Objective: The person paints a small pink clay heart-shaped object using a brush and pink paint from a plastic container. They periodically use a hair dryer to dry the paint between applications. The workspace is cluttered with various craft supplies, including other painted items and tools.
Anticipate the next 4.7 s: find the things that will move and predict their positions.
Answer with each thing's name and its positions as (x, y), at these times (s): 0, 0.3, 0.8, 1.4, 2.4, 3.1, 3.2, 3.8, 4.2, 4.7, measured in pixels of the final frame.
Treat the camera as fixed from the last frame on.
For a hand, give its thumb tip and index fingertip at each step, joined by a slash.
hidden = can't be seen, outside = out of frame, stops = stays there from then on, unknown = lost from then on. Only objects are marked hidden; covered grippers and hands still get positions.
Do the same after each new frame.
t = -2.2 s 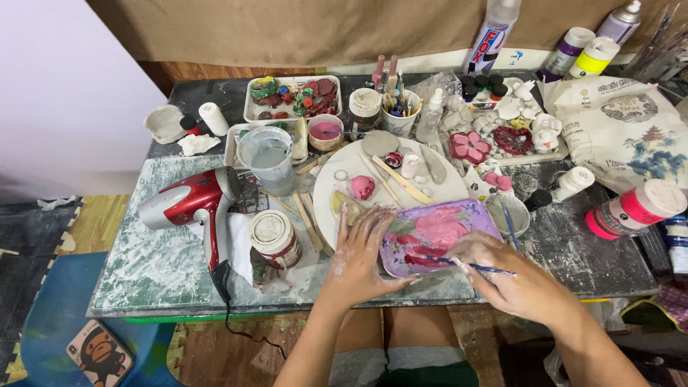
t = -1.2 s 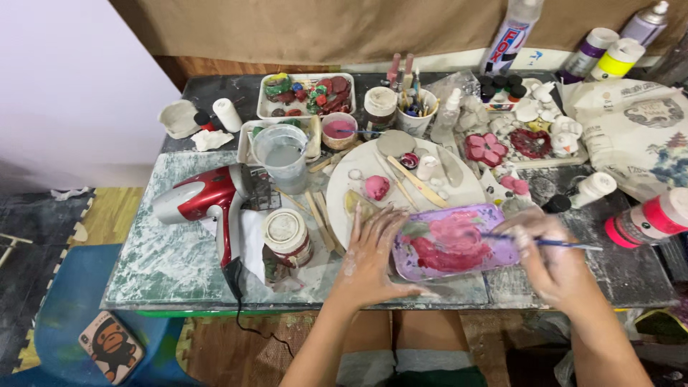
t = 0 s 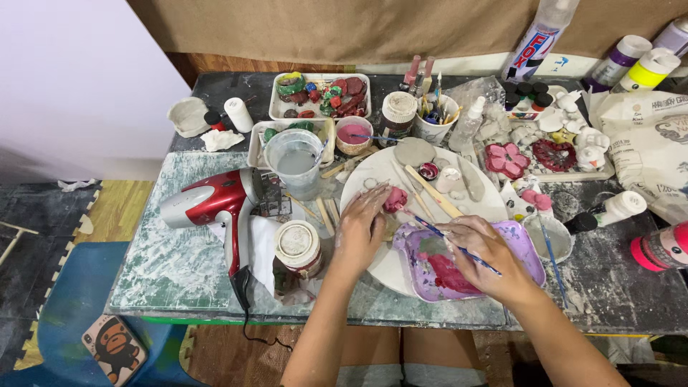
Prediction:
blue-handled paintbrush: (454, 245) (454, 246) (458, 216) (447, 203) (462, 209) (451, 207) (449, 204) (448, 207) (450, 200) (464, 193)
right hand: (452, 246)/(456, 238) (453, 252)/(453, 238) (466, 229)/(459, 213) (447, 217)/(443, 205) (461, 221)/(457, 205) (456, 217)/(453, 205) (451, 216)/(448, 202) (452, 216)/(449, 205) (452, 213)/(449, 200) (466, 200)/(468, 190)

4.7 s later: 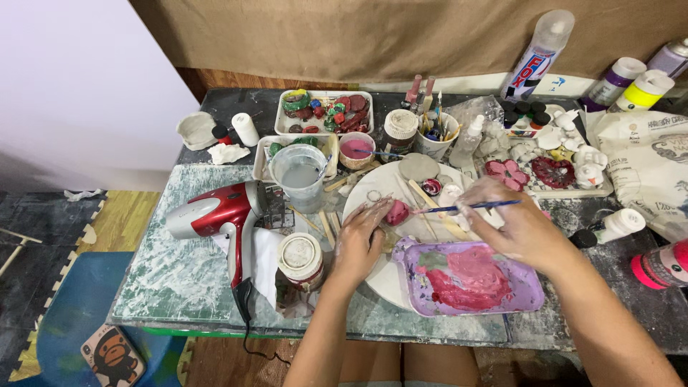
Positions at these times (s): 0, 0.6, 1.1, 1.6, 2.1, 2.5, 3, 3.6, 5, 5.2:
blue-handled paintbrush: (464, 207) (463, 236) (460, 236) (446, 251) (441, 259) (448, 250) (450, 235) (449, 231) (540, 220) (555, 247)
left hand: (377, 232)/(389, 201) (378, 233)/(390, 201) (378, 233)/(388, 201) (378, 233)/(388, 200) (378, 233)/(389, 200) (377, 233)/(387, 202) (378, 233)/(388, 201) (378, 233)/(388, 201) (369, 222)/(377, 191) (368, 210)/(374, 186)
right hand: (466, 214)/(468, 205) (460, 240)/(469, 232) (454, 240)/(464, 236) (441, 257)/(450, 251) (438, 265)/(447, 261) (446, 259)/(450, 249) (448, 243)/(449, 233) (446, 241)/(450, 228) (539, 221)/(553, 221) (566, 245)/(577, 254)

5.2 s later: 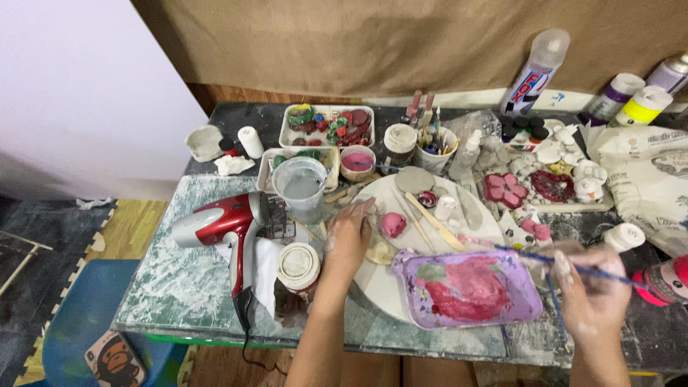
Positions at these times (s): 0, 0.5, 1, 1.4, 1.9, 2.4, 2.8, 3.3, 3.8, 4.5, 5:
blue-handled paintbrush: (548, 260) (577, 302) (576, 306) (532, 317) (504, 318) (551, 311) (461, 257) (460, 254) (455, 254) (467, 242) (468, 237)
left hand: (365, 222)/(372, 198) (367, 212)/(358, 197) (373, 209)/(361, 195) (379, 204)/(374, 196) (386, 203)/(382, 198) (386, 205)/(383, 199) (390, 209)/(385, 201) stops
right hand: (559, 258)/(570, 267) (592, 305)/(596, 317) (584, 307)/(589, 317) (533, 318)/(540, 317) (507, 326)/(511, 316) (533, 310)/(539, 304) (454, 259)/(462, 255) (452, 256)/(461, 251) (445, 257)/(451, 245) (465, 245)/(470, 237) (468, 243)/(469, 237)

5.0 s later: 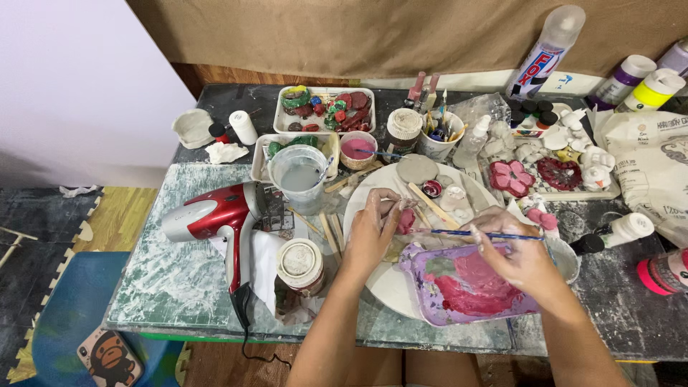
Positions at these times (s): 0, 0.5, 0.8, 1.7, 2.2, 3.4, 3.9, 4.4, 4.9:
blue-handled paintbrush: (478, 234) (481, 229) (487, 235) (559, 288) (530, 288) (491, 310) stops
red and silver hair dryer: (218, 212) (218, 212) (218, 212) (218, 212) (218, 212) (218, 212) (218, 212) (217, 215) (301, 146)
left hand: (399, 208)/(392, 199) (398, 208)/(392, 198) (399, 207)/(393, 197) (398, 208)/(393, 198) (402, 205)/(394, 194) (386, 199)/(386, 190) stops
right hand: (477, 240)/(480, 234) (484, 235)/(490, 227) (482, 237)/(489, 233) (557, 291)/(565, 290) (525, 296)/(531, 280) (456, 310)/(465, 288) (237, 347)/(229, 302) (213, 267)/(255, 232) (328, 254)/(303, 242)

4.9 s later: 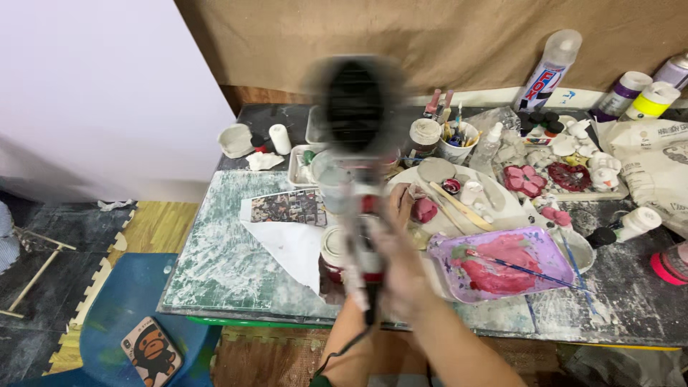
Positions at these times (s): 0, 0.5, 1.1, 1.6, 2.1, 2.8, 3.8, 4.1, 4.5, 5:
red and silver hair dryer: (355, 134) (664, 188) (500, 201) (489, 206) (500, 206) (479, 215) (503, 210) (508, 217) (525, 220) (507, 217)
left hand: (408, 196)/(411, 191) (407, 194)/(410, 190) (406, 196)/(408, 188) (407, 196)/(408, 189) (402, 196)/(405, 189) (402, 198)/(404, 191) (402, 199)/(404, 193) (404, 209)/(404, 199) (411, 217)/(410, 207) (426, 211)/(421, 205)
right hand: (374, 223)/(349, 219) (637, 258)/(588, 248) (503, 262)/(532, 238) (494, 262)/(524, 240) (501, 266)/(533, 245) (488, 273)/(522, 248) (499, 269)/(531, 249) (506, 276)/(535, 257) (518, 282)/(542, 269) (508, 277)/(534, 264)

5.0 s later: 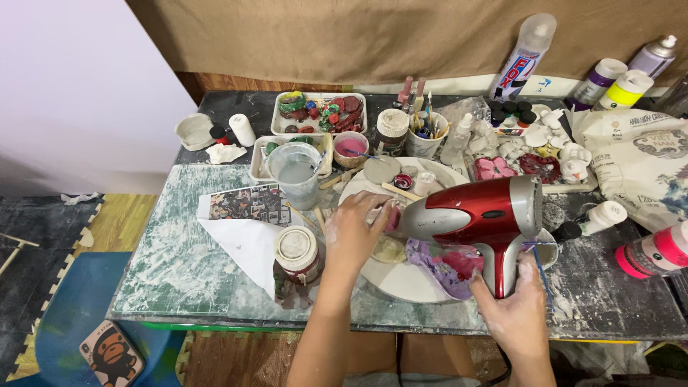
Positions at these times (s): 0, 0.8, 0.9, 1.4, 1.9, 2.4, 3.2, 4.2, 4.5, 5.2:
red and silver hair dryer: (475, 213) (485, 212) (506, 214) (241, 204) (215, 221) stops
small pink clay heart keychain: (392, 218) (391, 218) (391, 220) (390, 211) (390, 220) (390, 214) (393, 210) (392, 206) (395, 221) (399, 235)
left hand: (390, 207)/(386, 200) (384, 209)/(382, 201) (387, 209)/(386, 202) (401, 207)/(399, 199) (393, 198)/(392, 190) (390, 191)/(387, 186) (380, 187)/(380, 190) (372, 185)/(385, 185) (375, 178)/(397, 182) (385, 209)/(406, 201)
right hand: (475, 275)/(501, 261) (478, 279)/(514, 254) (492, 277)/(515, 257) (276, 280)/(285, 262) (202, 254)/(225, 245) (423, 249)/(405, 226) (551, 250)/(560, 227) (402, 200)/(404, 193) (403, 212)/(400, 205) (425, 202)/(419, 183)

